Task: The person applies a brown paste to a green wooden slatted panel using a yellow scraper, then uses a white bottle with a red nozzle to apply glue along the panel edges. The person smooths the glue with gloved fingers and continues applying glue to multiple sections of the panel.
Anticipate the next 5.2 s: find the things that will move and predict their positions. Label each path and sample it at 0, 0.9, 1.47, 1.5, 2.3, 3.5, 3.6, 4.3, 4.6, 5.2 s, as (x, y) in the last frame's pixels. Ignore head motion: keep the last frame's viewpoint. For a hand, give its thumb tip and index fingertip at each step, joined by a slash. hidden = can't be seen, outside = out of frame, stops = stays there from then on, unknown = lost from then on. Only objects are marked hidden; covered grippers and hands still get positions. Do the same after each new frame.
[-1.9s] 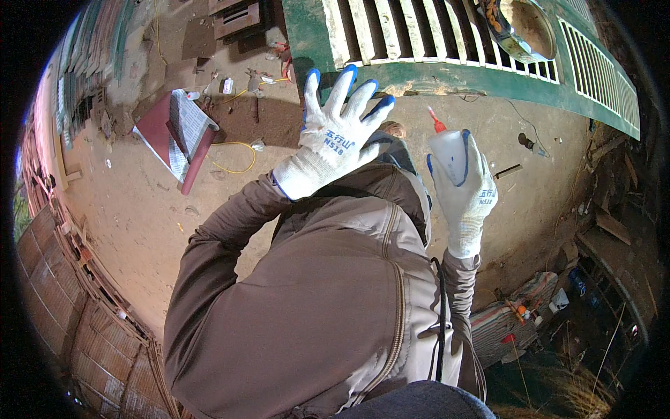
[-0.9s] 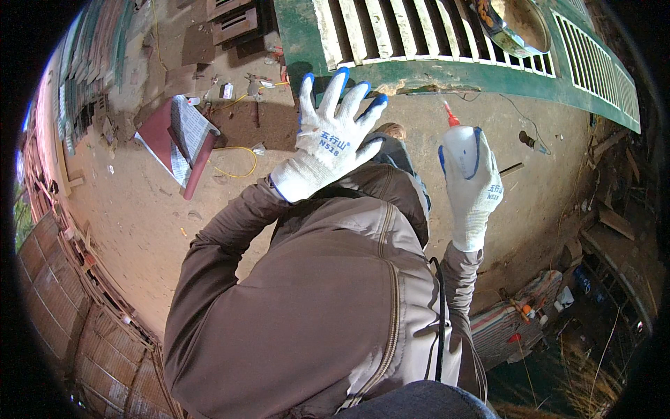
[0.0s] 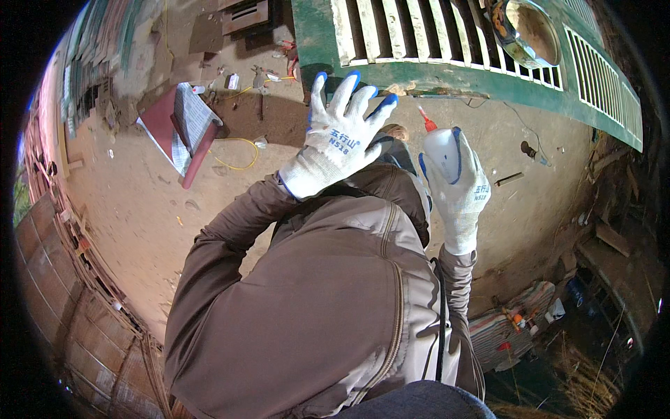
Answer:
white glue bottle with red nozzle: (441, 150) (440, 150) (448, 154) (448, 154) (447, 150) (438, 151) (434, 152) (428, 150) (459, 154) (446, 165)
left hand: (376, 146)/(394, 101) (370, 149)/(394, 101) (374, 151)/(393, 105) (375, 151)/(393, 105) (374, 160)/(372, 127) (318, 104)/(308, 79) (319, 105)/(309, 80) (315, 102)/(306, 82) (312, 97)/(303, 78) (316, 78)/(308, 83)
right hand: (426, 158)/(459, 130) (426, 160)/(458, 130) (433, 161)/(466, 137) (433, 161)/(466, 137) (431, 159)/(464, 135) (421, 160)/(455, 132) (418, 162)/(452, 132) (415, 159)/(449, 131) (444, 159)/(473, 140) (429, 174)/(458, 156)

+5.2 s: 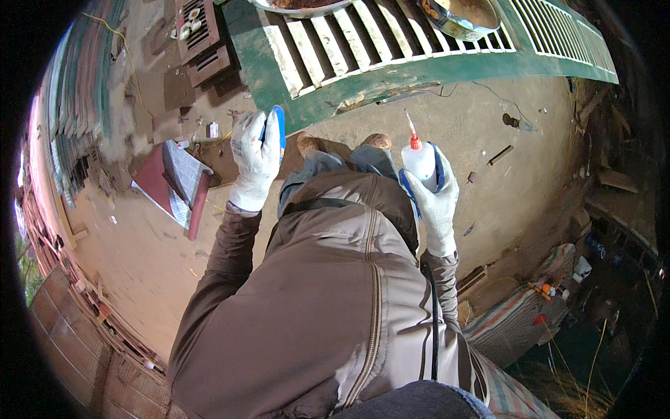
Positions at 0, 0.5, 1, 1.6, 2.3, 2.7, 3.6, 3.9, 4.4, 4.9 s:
white glue bottle with red nozzle: (419, 161) (456, 124) (472, 95) (471, 99) (479, 155) (480, 148) (483, 164) (488, 175) (481, 162) (479, 163)
left hand: (275, 115)/(270, 121) (263, 87)/(243, 72) (265, 86)/(245, 73) (271, 85)/(243, 68) (420, 90)/(418, 81) (415, 89)/(414, 81) (448, 2)/outside outside (409, 88)/(409, 79) (421, 89)/(409, 77)
right hand: (404, 174)/(429, 149) (437, 129)/(467, 108) (453, 101)/(486, 82) (451, 105)/(486, 88) (471, 152)/(488, 149) (472, 147)/(488, 141) (468, 167)/(488, 153) (474, 175)/(493, 163) (469, 164)/(487, 149) (466, 166)/(483, 149)

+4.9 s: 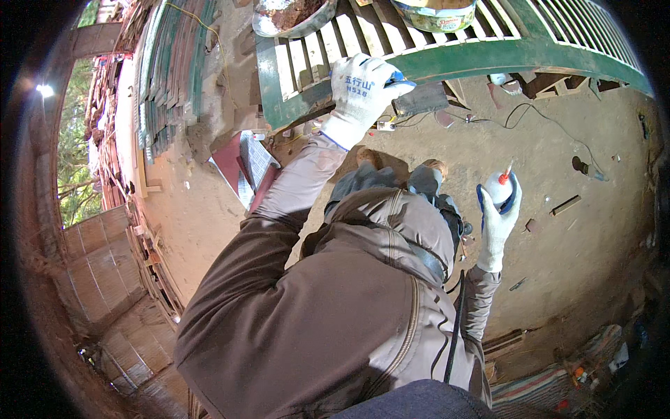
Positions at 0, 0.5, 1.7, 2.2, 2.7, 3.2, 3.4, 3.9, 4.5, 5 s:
white glue bottle with red nozzle: (498, 189) (495, 180) (470, 140) (470, 146) (460, 136) (459, 132) (461, 132) (464, 132) (456, 132) (455, 134)
left hand: (410, 92)/(394, 80) (400, 65)/(378, 46) (418, 73)/(398, 31) (424, 85)/(418, 38) (341, 38)/(322, 21) (255, 92)/(255, 87) (259, 97)/(259, 89) (268, 99)/(264, 89) (264, 98)/(265, 90) (270, 98)/(266, 87)
right hand: (481, 189)/(508, 173) (475, 181)/(504, 163) (446, 147)/(483, 126) (447, 150)/(482, 133) (445, 145)/(473, 114) (446, 141)/(470, 108) (449, 141)/(474, 108) (453, 141)/(477, 108) (444, 143)/(467, 108) (443, 143)/(468, 109)

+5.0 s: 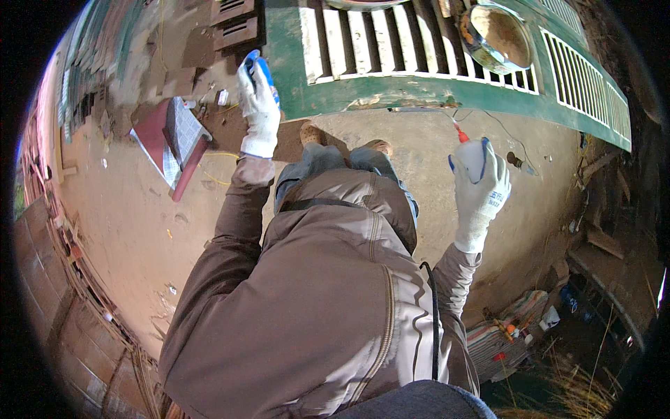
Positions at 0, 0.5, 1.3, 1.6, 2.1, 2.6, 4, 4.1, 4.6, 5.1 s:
white glue bottle with red nozzle: (470, 157) (464, 162) (425, 163) (435, 167) (422, 174) (433, 199) (495, 203) (491, 197) (437, 179) (433, 171)
left hand: (261, 70)/(256, 54) (275, 80)/(264, 58) (263, 73)/(267, 69) (253, 93)/(250, 89) (249, 70)/(260, 68) outside (491, 19)/(486, 13) outside (294, 5)/outside (314, 19)/outside
right hand: (456, 161)/(488, 141) (447, 163)/(479, 147) (406, 165)/(438, 147) (417, 169)/(447, 156) (405, 176)/(436, 164) (417, 197)/(448, 191) (485, 198)/(501, 192) (479, 192)/(496, 186) (421, 179)/(450, 169) (418, 171)/(447, 161)

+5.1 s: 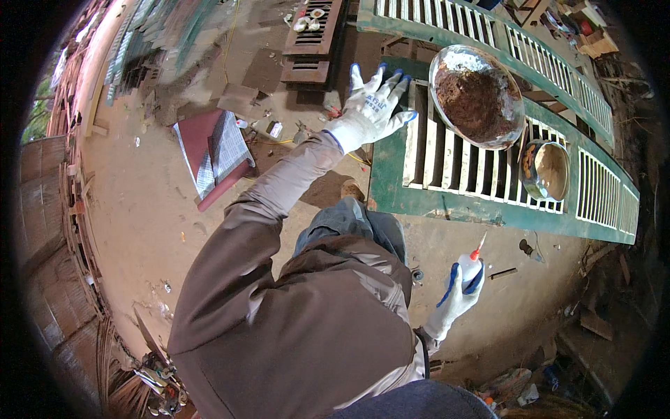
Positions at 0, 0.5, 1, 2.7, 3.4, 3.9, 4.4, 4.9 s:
white glue bottle with red nozzle: (468, 268) (481, 269) (444, 262) (425, 236) (353, 133) (304, 129) (272, 76) (275, 67)
left hand: (413, 115)/(404, 79) (399, 110)/(387, 74) (387, 98)/(394, 66) (360, 188)/(405, 144) (361, 157)/(350, 98) (317, 146)/(291, 102) (284, 93)/(267, 54) (284, 83)/(275, 46)
right hand: (457, 267)/(479, 261) (470, 266)/(492, 262) (430, 257)/(459, 256) (412, 232)/(442, 230) (536, 160)/(545, 153) (558, 163)/(562, 161) (402, 97)/(408, 96) (382, 107)/(400, 94)

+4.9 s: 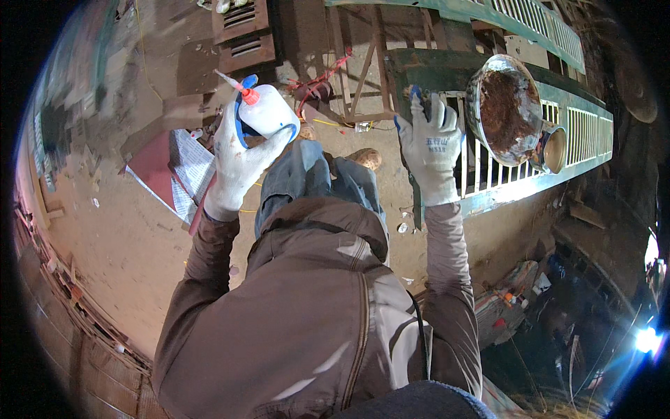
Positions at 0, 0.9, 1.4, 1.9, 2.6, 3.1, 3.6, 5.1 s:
white glue bottle with red nozzle: (268, 112) (290, 87) (284, 91) (279, 98) (293, 109) (355, 85) (391, 81) (388, 79)
left hand: (290, 130)/(253, 80) (309, 111)/(281, 54) (302, 114)/(274, 59) (300, 120)/(268, 66) (312, 132)/(284, 74) (358, 109)/(365, 56) (379, 96)/(397, 61) (381, 85)/(396, 62)
right hand: (401, 118)/(416, 97) (403, 121)/(433, 104) (412, 122)/(443, 104) (417, 118)/(440, 99) (399, 125)/(426, 97) (388, 131)/(415, 103) (413, 189)/(448, 176) (410, 195)/(447, 185)

